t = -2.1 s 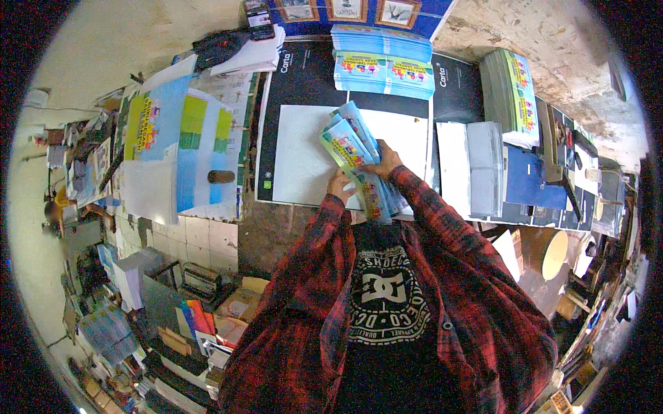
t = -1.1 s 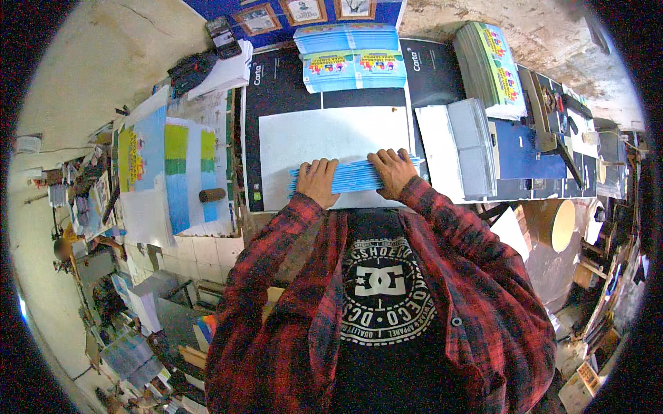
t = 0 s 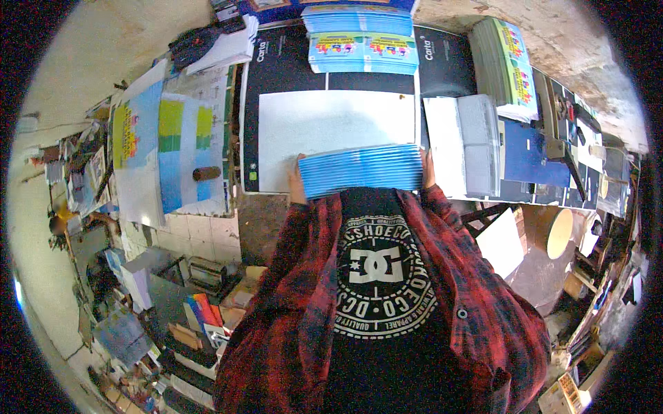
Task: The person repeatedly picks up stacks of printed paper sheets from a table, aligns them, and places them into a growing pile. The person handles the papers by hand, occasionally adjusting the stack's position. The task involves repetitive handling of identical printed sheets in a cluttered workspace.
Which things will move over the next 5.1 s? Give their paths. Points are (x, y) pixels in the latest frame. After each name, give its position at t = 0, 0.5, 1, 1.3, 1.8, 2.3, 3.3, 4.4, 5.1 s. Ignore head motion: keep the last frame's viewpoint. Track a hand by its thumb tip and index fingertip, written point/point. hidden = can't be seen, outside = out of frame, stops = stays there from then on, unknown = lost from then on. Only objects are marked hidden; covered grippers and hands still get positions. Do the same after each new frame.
stack of blue and green printed sheets: (360, 170) (364, 173) (362, 165) (357, 160) (355, 160) (358, 162) (365, 164) (365, 153) (369, 151)
left hand: (306, 166)/(306, 156) (311, 173)/(318, 159) (318, 171)/(320, 153) (316, 164)/(319, 150) (343, 173)/(343, 151) (337, 172)/(335, 151) (335, 174)/(335, 160) (319, 166)/(317, 152) (329, 171)/(309, 147)
right hand: (434, 152)/(410, 146) (417, 170)/(411, 150) (409, 171)/(406, 151) (396, 174)/(395, 142) (353, 167)/(355, 154) (357, 168)/(357, 152) (398, 169)/(399, 153) (423, 158)/(422, 142) (410, 161)/(428, 136)

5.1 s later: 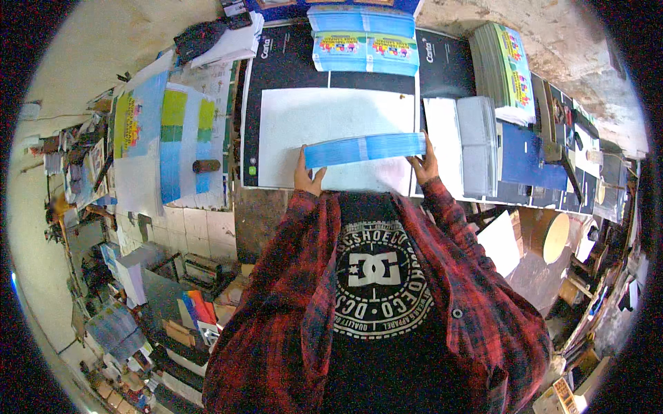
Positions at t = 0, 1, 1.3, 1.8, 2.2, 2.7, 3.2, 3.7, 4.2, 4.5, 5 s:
stack of blue and green printed sheets: (365, 148) (343, 114) (374, 53) (377, 50) (365, 37) stops
left hand: (325, 170)/(304, 147) (304, 131)/(276, 101) (240, 161)/(227, 149) (264, 164)/(256, 153) (269, 108)/(253, 98) (270, 111)/(258, 101) (272, 112)/(260, 101) unknown
right hand: (406, 158)/(425, 132) (369, 130)/(372, 117) (390, 58)/(385, 60) (395, 52)/(388, 62) (386, 44)/(380, 71) (282, 58)/(286, 58) (230, 22)/(238, 10) (228, 14)/(235, 5) stops

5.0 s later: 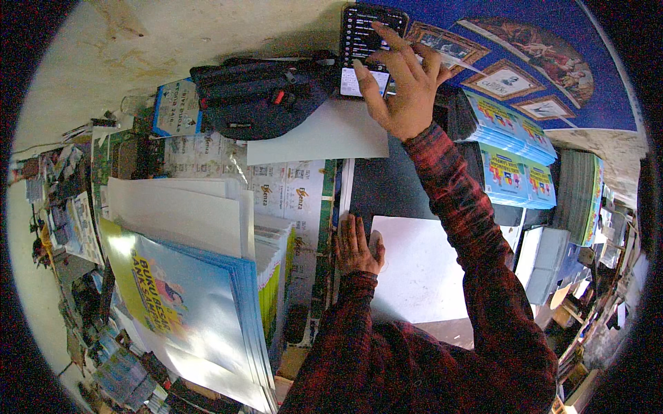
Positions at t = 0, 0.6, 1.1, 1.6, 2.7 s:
right hand: (363, 70)/(374, 60) (370, 112)/(375, 105) (356, 123)/(360, 112) (369, 123)/(375, 116) (380, 118)/(382, 113)

